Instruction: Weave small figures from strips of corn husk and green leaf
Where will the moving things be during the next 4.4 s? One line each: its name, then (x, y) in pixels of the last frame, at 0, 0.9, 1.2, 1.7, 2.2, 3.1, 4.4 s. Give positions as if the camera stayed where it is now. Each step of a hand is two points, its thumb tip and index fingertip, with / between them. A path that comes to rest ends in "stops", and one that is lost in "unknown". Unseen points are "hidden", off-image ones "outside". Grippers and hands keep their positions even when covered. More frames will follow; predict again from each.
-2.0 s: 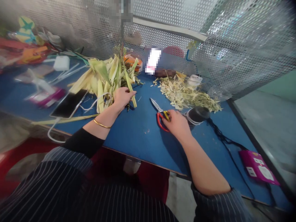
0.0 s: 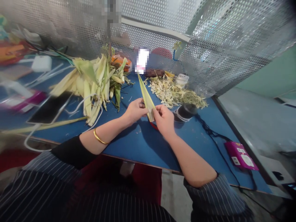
scissors with red and yellow handles: (154, 125) (154, 125) (155, 116) (156, 111) (161, 110) (159, 115) (167, 115)
tapered pale green corn husk: (147, 99) (145, 106) (142, 102) (138, 96) (132, 91) (141, 96) (126, 97)
left hand: (149, 112)/(152, 104) (152, 109)/(151, 109) (144, 101)/(142, 106) (138, 96)/(137, 101) (133, 90)/(133, 95) (142, 97)/(142, 101) (133, 86)/(134, 89)
right hand: (154, 109)/(153, 112) (156, 109)/(154, 111) (160, 115)/(161, 110) (158, 118)/(158, 106) (156, 112)/(154, 109) (152, 114)/(153, 112) (162, 116)/(165, 117)

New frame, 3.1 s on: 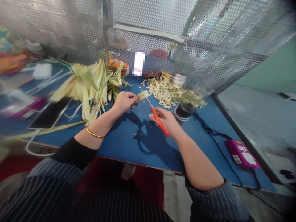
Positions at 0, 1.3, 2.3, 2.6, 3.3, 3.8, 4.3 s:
scissors with red and yellow handles: (156, 115) (164, 116) (153, 114) (168, 119) stops
tapered pale green corn husk: (137, 98) (123, 99) (135, 108) (135, 109) (139, 115) (141, 118) (141, 119)
left hand: (139, 98)/(138, 103) (129, 88)/(130, 91) (141, 97)/(137, 98) (140, 98)/(136, 100) (143, 101)/(141, 101) (146, 105)/(146, 106) (145, 104)/(146, 105)
right hand: (149, 115)/(150, 113) (160, 116)/(162, 117) (147, 107)/(153, 106) (135, 102)/(142, 105) (140, 106)/(142, 108) (146, 101)/(146, 103) (145, 103)/(147, 106)

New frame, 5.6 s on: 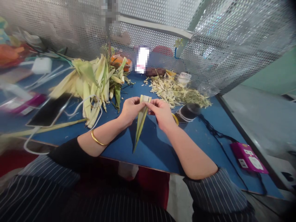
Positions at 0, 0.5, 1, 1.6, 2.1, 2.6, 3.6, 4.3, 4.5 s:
tapered pale green corn husk: (142, 117) (142, 115) (139, 111) (144, 109) (143, 104) (147, 103) (144, 99) stops
left hand: (147, 103)/(147, 104) (149, 104)/(148, 107) (145, 100)/(142, 106) (151, 103)/(148, 110) (146, 100)/(143, 106) (148, 103)/(142, 109) (144, 100)/(140, 106) stops
right hand: (146, 103)/(150, 106) (151, 100)/(153, 104) (150, 99)/(153, 100) (156, 97)/(157, 99) (157, 95)/(157, 96) (150, 100)/(153, 106) (145, 102)/(149, 107) (144, 103)/(146, 107) (146, 103)/(149, 108)

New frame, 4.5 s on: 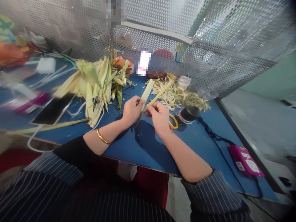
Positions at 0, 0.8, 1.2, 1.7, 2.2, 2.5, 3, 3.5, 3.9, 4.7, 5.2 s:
tapered pale green corn husk: (144, 100) (144, 100) (150, 114) (147, 116) (146, 120) (144, 120) (141, 120) (139, 121) (138, 121) (139, 119) (140, 117)
thin green corn husk strip: (156, 97) (153, 113) (152, 122) stops
left hand: (143, 101)/(142, 106) (147, 101)/(144, 105) (153, 104)/(148, 106) (149, 101)/(148, 106) (151, 102)/(150, 107) (151, 103)/(150, 107) (150, 102)/(148, 107) (147, 101)/(147, 106) (145, 101)/(145, 105) (145, 101)/(144, 106) (141, 101)/(141, 105)
right hand: (147, 105)/(150, 110) (152, 101)/(154, 108) (151, 104)/(154, 107) (150, 104)/(152, 108) (152, 102)/(153, 104) (152, 102)/(153, 104) (151, 103)/(152, 106) (148, 105)/(150, 108) (145, 107)/(147, 110) (145, 107)/(147, 111) (143, 111)/(145, 112)

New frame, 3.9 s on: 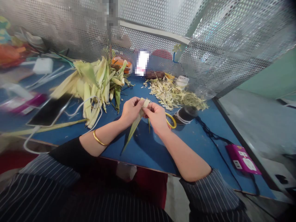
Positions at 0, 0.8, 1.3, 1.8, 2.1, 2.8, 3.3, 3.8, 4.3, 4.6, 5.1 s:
tapered pale green corn husk: (136, 121) (138, 119) (138, 117) (138, 116) (138, 111) (140, 108) (136, 104) (139, 105) (146, 110) (148, 112) (148, 114)
narrow pale corn husk strip: hidden hidden hidden hidden hidden (146, 102) (178, 99) (154, 119) (155, 124) stops
left hand: (143, 101)/(143, 105) (143, 102)/(142, 106) (139, 101)/(139, 105) (139, 99)/(139, 103) (138, 98)/(137, 102) unknown
right hand: (143, 107)/(145, 110) (143, 108)/(145, 111) (141, 111)/(143, 112) (140, 111)/(142, 114) (138, 112)/(141, 114) (144, 107)/(147, 111) (152, 112)/(156, 113) (151, 111)/(153, 113) (153, 105)/(152, 106) (151, 105)/(154, 108) (150, 106)/(152, 110)

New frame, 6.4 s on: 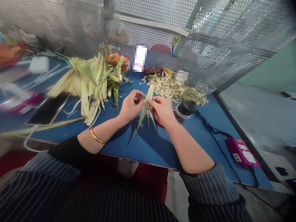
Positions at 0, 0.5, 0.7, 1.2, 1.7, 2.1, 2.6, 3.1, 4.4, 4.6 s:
tapered pale green corn husk: (146, 107) (146, 106) (146, 106) (145, 107) (144, 106) (144, 105) (141, 104) (139, 98) (141, 115) (142, 115)
narrow yellow-green corn husk strip: hidden hidden hidden hidden hidden hidden (150, 95) (215, 75) (149, 110) (149, 109)
left hand: (144, 102)/(144, 97) (147, 102)/(146, 105) (147, 102)/(147, 105) (146, 102)/(146, 105) (143, 102)/(143, 105) (143, 103)/(144, 104) (142, 101)/(141, 104) (138, 99)/(137, 101) (149, 105)/(149, 107) (150, 103)/(152, 106)
right hand: (148, 100)/(150, 103) (148, 100)/(150, 103) (147, 100)/(149, 104) (146, 100)/(148, 105) (148, 99)/(149, 105) (148, 100)/(150, 105) (151, 98)/(151, 103) (208, 79)/(182, 99) (149, 100)/(149, 103) (150, 99)/(151, 102)

